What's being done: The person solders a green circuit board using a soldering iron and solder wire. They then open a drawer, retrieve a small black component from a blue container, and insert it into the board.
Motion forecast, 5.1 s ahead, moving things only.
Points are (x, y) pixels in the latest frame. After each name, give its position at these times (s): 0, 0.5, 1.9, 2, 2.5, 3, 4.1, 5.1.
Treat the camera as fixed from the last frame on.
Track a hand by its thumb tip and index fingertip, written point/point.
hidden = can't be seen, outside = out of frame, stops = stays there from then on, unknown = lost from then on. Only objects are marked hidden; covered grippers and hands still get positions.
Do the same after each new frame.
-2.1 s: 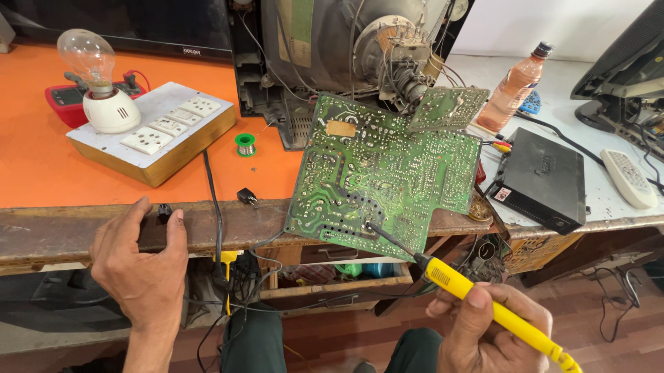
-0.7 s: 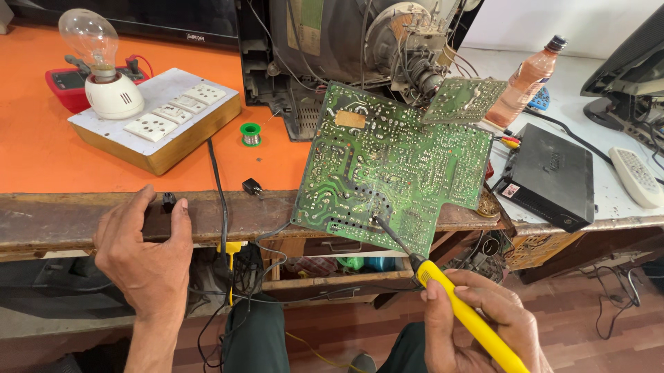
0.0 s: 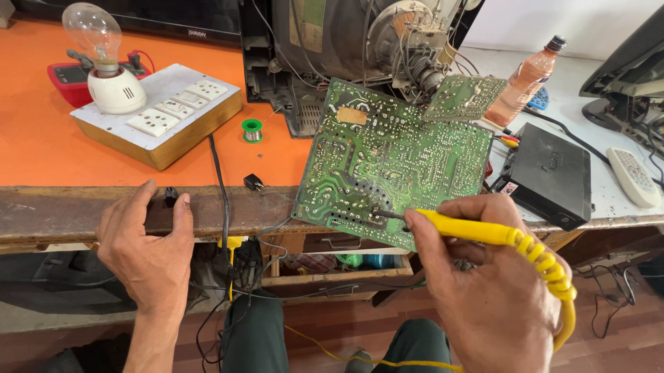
yellow soldering iron: (456, 228) (465, 243) (465, 263) (463, 262) (460, 260) (461, 261) (460, 265) (420, 287)
right hand: (411, 219)/(441, 215) (448, 236)/(468, 230) (443, 251)/(468, 246) (444, 252)/(469, 246) (437, 246)/(463, 252) (443, 246)/(467, 251) (440, 249)/(462, 257) (395, 262)/(407, 259)

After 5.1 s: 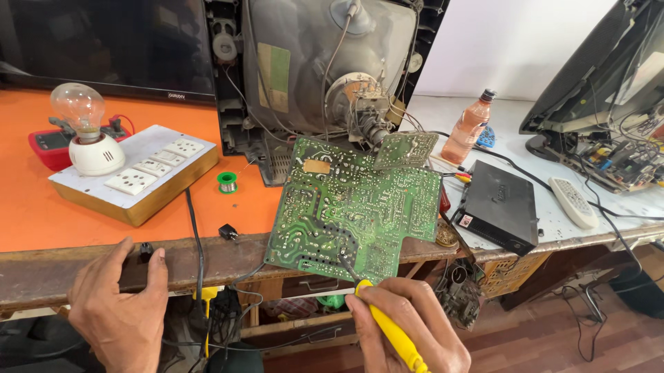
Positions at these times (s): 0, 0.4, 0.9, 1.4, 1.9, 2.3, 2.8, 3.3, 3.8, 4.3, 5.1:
yellow soldering iron: (380, 314) (378, 323) (400, 325) (401, 318) (418, 293) (405, 310) (412, 310) stops
right hand: (358, 293)/(367, 289) (359, 311)/(369, 300) (384, 313)/(396, 305) (385, 301)/(399, 297) (387, 282)/(398, 270) (386, 302)/(396, 291) (396, 295)/(408, 289) stops

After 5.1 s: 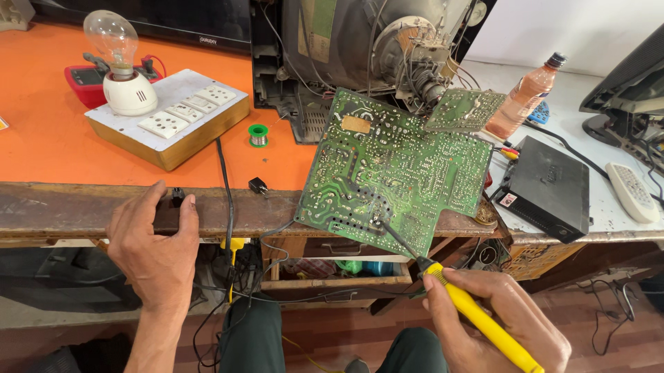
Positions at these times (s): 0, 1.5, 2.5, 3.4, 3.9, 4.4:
yellow soldering iron: (452, 291) (450, 291) (442, 289) (448, 286) (458, 278) (445, 282)
right hand: (435, 274)/(449, 270) (430, 271)/(446, 268) (421, 269)/(438, 268) (427, 264)/(444, 264) (420, 258)/(435, 252) (413, 260)/(429, 255)

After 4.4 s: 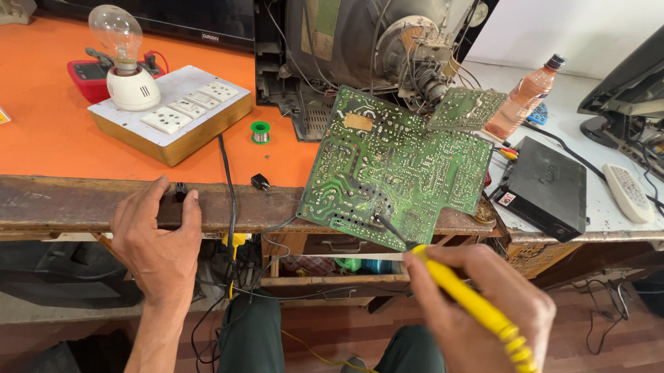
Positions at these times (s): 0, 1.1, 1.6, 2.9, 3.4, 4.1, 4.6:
yellow soldering iron: (446, 278) (443, 285) (446, 280) (445, 288) (442, 295) (468, 314) (561, 329)
left hand: (192, 198)/(167, 187) (192, 198)/(168, 187) (193, 198)/(169, 188) (259, 295)/(241, 273) (305, 322)/(306, 305) (313, 326)/(311, 307) (317, 322)/(317, 303)
right hand: (415, 256)/(430, 252) (421, 262)/(438, 262) (426, 260)/(442, 261) (421, 272)/(437, 270) (426, 278)/(443, 281) (468, 292)/(477, 295) (559, 306)/(558, 319)

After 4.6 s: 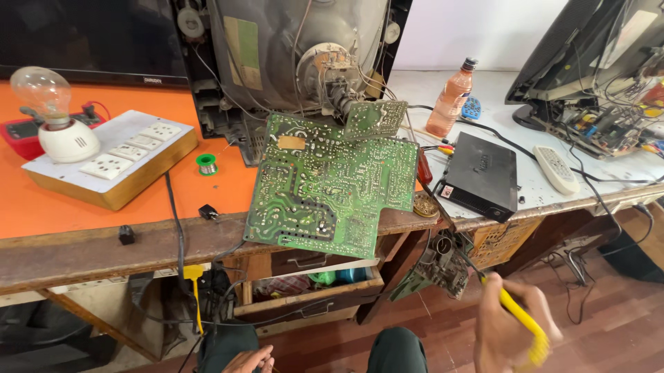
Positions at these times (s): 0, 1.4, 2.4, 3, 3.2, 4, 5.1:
yellow soldering iron: (502, 297) (450, 270) stops
small black component: (127, 235) (265, 284) (334, 233) (329, 226) (324, 226) (314, 222) (310, 225)
left hand: (288, 337)/(288, 318) (263, 291)/(249, 262) (314, 253)/(313, 251) stops
right hand: (497, 276)/(500, 289) (373, 301)/(388, 284) (333, 244)/(336, 223) (330, 237)/(332, 219) (326, 235)/(326, 217) (319, 230)/(312, 214) (311, 231)/(307, 217)

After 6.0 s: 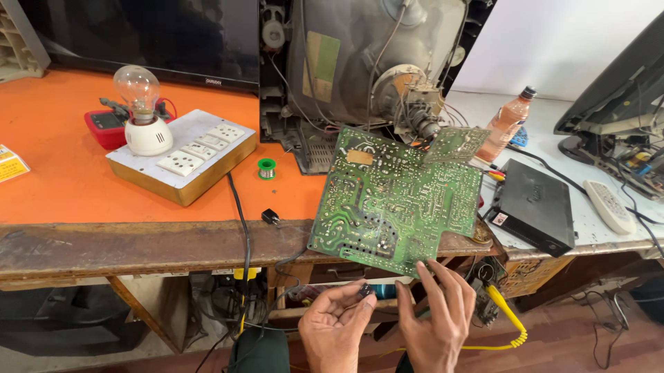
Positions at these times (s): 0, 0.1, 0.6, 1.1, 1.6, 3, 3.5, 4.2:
large green circuit board: (396, 201) (396, 201) (394, 203) (393, 204) (408, 199) (457, 163) (451, 167) (421, 179)
small black component: (366, 291) (367, 293) (367, 297) (374, 294) (386, 266) (437, 189) (438, 188) hidden
left hand: (370, 300)/(360, 287) (374, 302)/(362, 287) (376, 305)/(363, 291) (382, 301)/(367, 287) (394, 279)/(380, 258) (447, 199)/(433, 187) (447, 198)/(433, 186) (432, 217)/(422, 201)
right hand: (404, 285)/(422, 265) (404, 282)/(421, 263) (405, 280)/(421, 266) (413, 280)/(421, 266) (451, 265)/(460, 255) (529, 211)/(531, 210) (525, 214)/(531, 210) (485, 227)/(495, 219)

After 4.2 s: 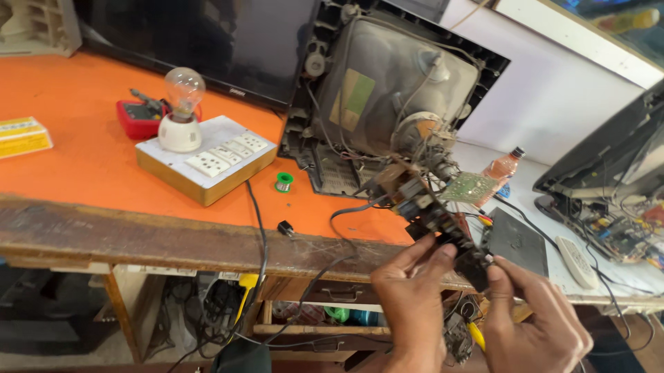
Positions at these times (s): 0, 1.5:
yellow soldering iron: (476, 334) outside
large green circuit board: (432, 216) (422, 234)
left hand: (449, 250)/(439, 235) (409, 274)/(402, 260)
right hand: (496, 265)/(505, 259) (576, 331)/(562, 325)

